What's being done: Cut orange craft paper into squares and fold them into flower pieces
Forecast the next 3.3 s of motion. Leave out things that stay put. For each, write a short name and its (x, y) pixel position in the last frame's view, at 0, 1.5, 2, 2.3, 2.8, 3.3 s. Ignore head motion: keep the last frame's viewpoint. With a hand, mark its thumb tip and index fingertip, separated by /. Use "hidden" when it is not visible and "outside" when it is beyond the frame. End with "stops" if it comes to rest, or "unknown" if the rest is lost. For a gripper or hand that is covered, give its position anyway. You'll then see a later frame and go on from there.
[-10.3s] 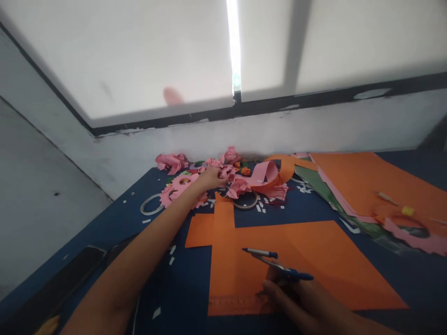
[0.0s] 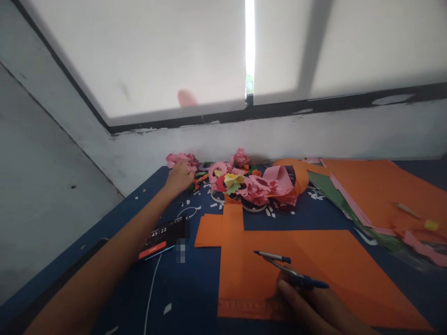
bunch of pink jagged paper cutouts: (225, 173) hidden (209, 176) (204, 177) (200, 180) (200, 180)
red, yellow and green jagged paper rings: (228, 182) (228, 182) (228, 182) (228, 182) (224, 195) (203, 179)
right hand: (281, 282)/(277, 304) (280, 280)/(272, 296) (281, 281)/(271, 294) (282, 282)/(274, 298) (281, 282)/(269, 291) (280, 284)/(277, 300)

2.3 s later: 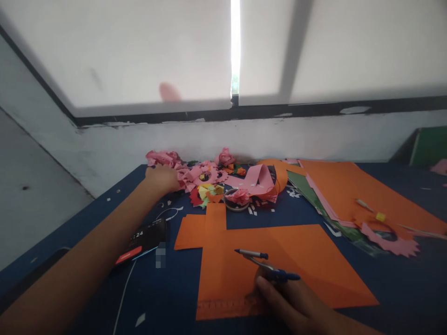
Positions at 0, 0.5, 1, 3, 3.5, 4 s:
blue and silver drawing compass with pencil: (267, 265) (267, 266) (268, 267) (272, 269) (272, 268) (277, 271)
red, yellow and green jagged paper rings: (203, 195) (204, 196) (185, 179) (202, 193) stops
left hand: (182, 177)/(179, 171) (214, 188)/(213, 182) (187, 172)/(184, 169) unknown
right hand: (260, 280)/(253, 296) (259, 280)/(248, 291) (258, 282)/(256, 298) (260, 280)/(254, 300) (260, 278)/(255, 298) (263, 285)/(264, 305)

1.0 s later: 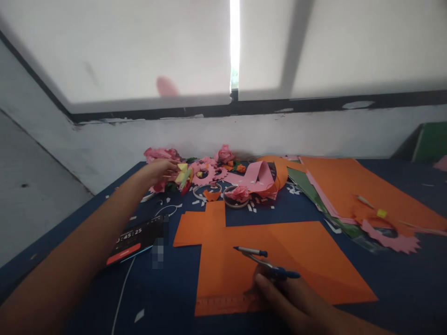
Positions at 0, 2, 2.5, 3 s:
blue and silver drawing compass with pencil: (267, 264) (270, 266) (271, 265) (275, 268)
red, yellow and green jagged paper rings: (183, 176) (201, 190) stops
right hand: (256, 279)/(254, 295) (258, 277)/(252, 296) (258, 275)/(253, 295) (261, 282)/(262, 301)

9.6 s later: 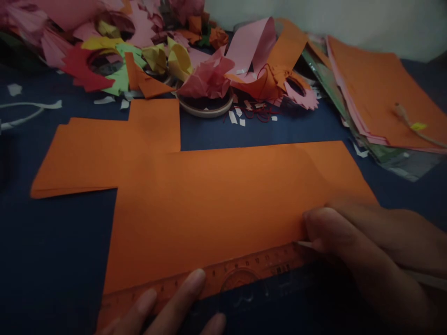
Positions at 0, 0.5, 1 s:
blue and silver drawing compass with pencil: (412, 274) hidden outside
right hand: (316, 218)/(321, 268) (301, 223)/(329, 262) (356, 174)/(341, 221)

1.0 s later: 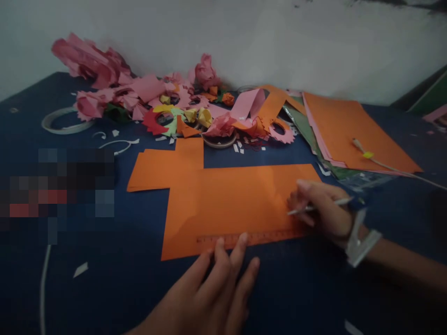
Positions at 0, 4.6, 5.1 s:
clear plastic ruler: (248, 242) (275, 236) (273, 235)
left hand: (246, 299)/(255, 261) (249, 284)/(252, 252) (247, 279)/(247, 251)

